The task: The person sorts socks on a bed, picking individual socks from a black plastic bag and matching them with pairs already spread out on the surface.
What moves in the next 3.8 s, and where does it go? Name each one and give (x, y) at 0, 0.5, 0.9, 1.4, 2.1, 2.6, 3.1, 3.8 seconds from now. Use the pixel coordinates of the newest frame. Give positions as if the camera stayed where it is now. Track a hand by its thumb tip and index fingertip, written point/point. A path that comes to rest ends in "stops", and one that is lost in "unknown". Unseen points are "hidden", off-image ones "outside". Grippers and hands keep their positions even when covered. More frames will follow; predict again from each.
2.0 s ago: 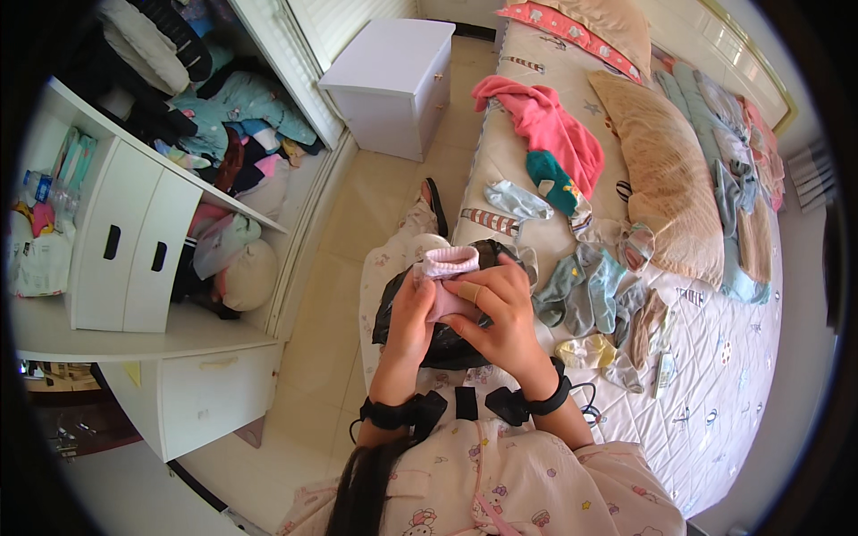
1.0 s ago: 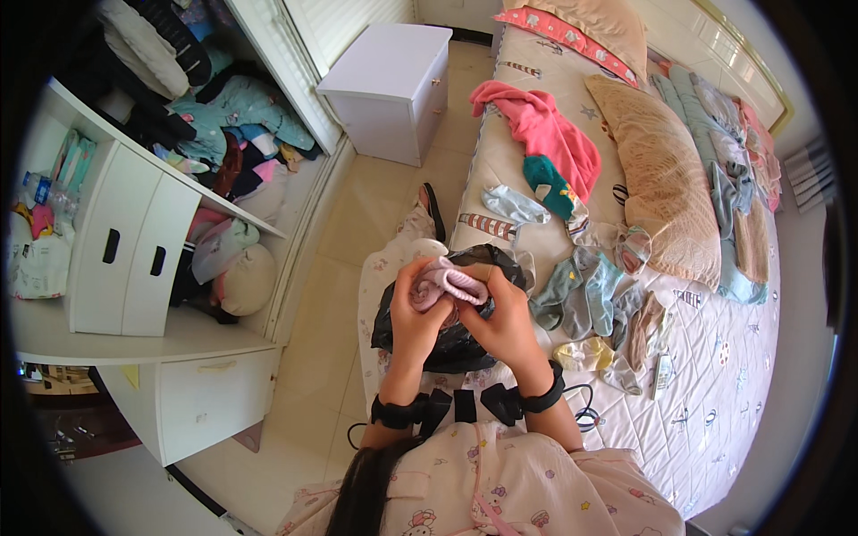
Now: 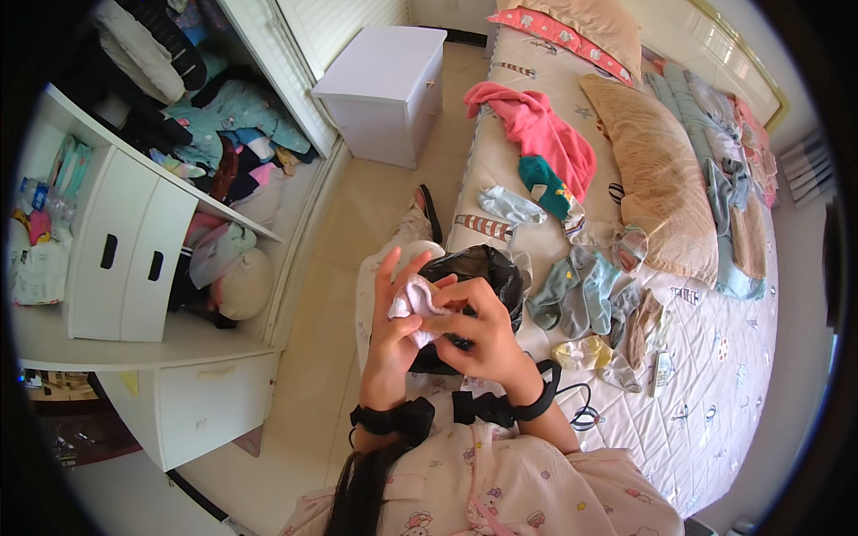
pair of pink socks: (417, 307) (455, 295) (447, 293) (447, 293) (451, 293) (456, 297) (457, 303) (453, 278)
left hand: (418, 318)/(397, 248) (451, 312)/(439, 270) (450, 295)/(433, 265) (444, 302)/(430, 253) (442, 295)/(439, 260) (448, 300)/(447, 264) (441, 304)/(442, 260) (443, 295)/(419, 271)
right hand: (444, 339)/(435, 322) (480, 296)/(473, 290) (467, 326)/(458, 319) (470, 311)/(466, 300) (482, 292)/(471, 279) (489, 288)/(483, 278) (452, 328)/(466, 271) (479, 297)/(492, 251)

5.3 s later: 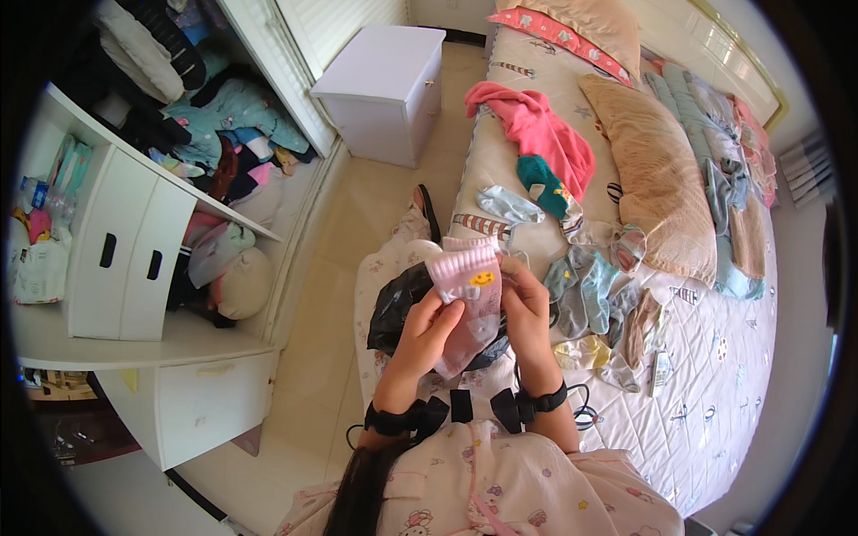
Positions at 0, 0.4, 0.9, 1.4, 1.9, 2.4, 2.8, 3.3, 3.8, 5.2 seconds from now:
pair of pink socks: (468, 300) (472, 292) (475, 303) (428, 281) (435, 270) (425, 276) (422, 278) (402, 278) (424, 287) (429, 287)
left hand: (458, 302)/(463, 281) (457, 302)/(431, 265) (483, 324)/(477, 288) (434, 289)/(429, 262) (453, 298)/(444, 265) (419, 284)/(432, 260) (401, 281)/(414, 262) (381, 282)/(396, 263) (446, 320)/(411, 254) (419, 284)/(420, 258)
right hand: (500, 284)/(493, 256) (489, 281)/(489, 272) (494, 269)/(506, 254) (456, 341)/(449, 324) (465, 315)/(467, 304) (446, 333)/(439, 312) (438, 307)/(440, 290) (423, 326)/(410, 299) (437, 316)/(448, 293) (449, 290)/(455, 283)

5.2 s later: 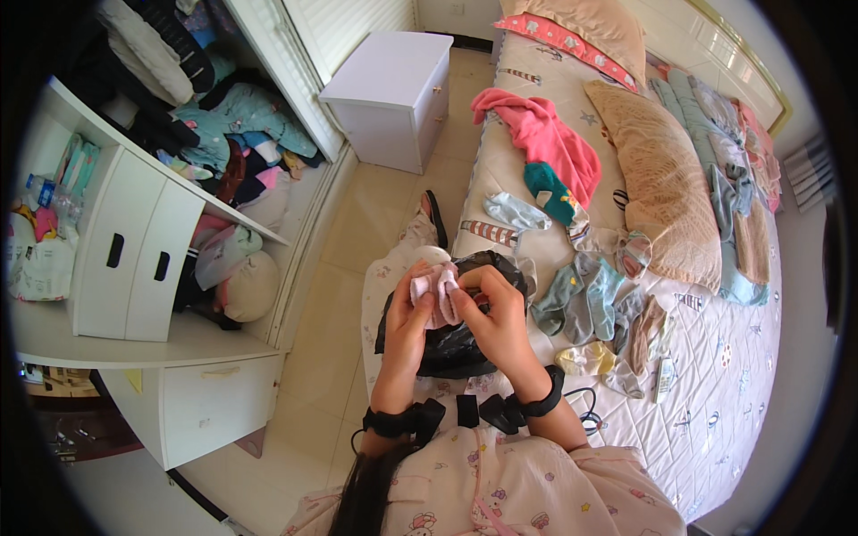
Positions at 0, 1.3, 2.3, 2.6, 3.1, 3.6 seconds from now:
pair of pink socks: (437, 293) (433, 297) (415, 317) (428, 311) (432, 306) (451, 325)
left hand: (427, 290)/(428, 265) (416, 289)/(432, 277) (378, 310)/(412, 292) (390, 302)/(424, 280) (407, 288)/(415, 255) (452, 324)/(461, 286)
right hand: (457, 296)/(463, 289) (456, 318)/(459, 300) (440, 321)/(439, 300) (455, 307)/(458, 287) (434, 349)/(458, 282) (465, 339)/(470, 300)

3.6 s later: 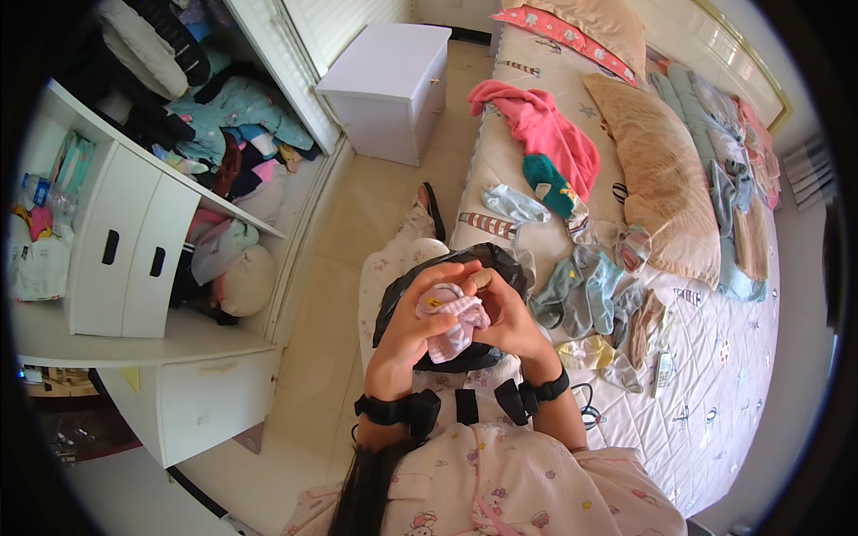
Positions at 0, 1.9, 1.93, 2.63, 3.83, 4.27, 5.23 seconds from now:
pair of pink socks: (450, 318) (445, 287) (446, 287) (478, 292) (465, 299) (443, 281) (486, 283)
left hand: (451, 317)/(460, 278) (444, 286)/(427, 262) (445, 286)/(427, 262) (452, 291)/(458, 263) (464, 304)/(468, 284) (456, 287)/(440, 269) (436, 284)/(434, 271)
right hand: (465, 332)/(469, 293) (477, 319)/(471, 307) (478, 316)/(473, 304) (466, 312)/(486, 260) (479, 318)/(476, 272) (461, 309)/(476, 260) (480, 296)/(493, 249)

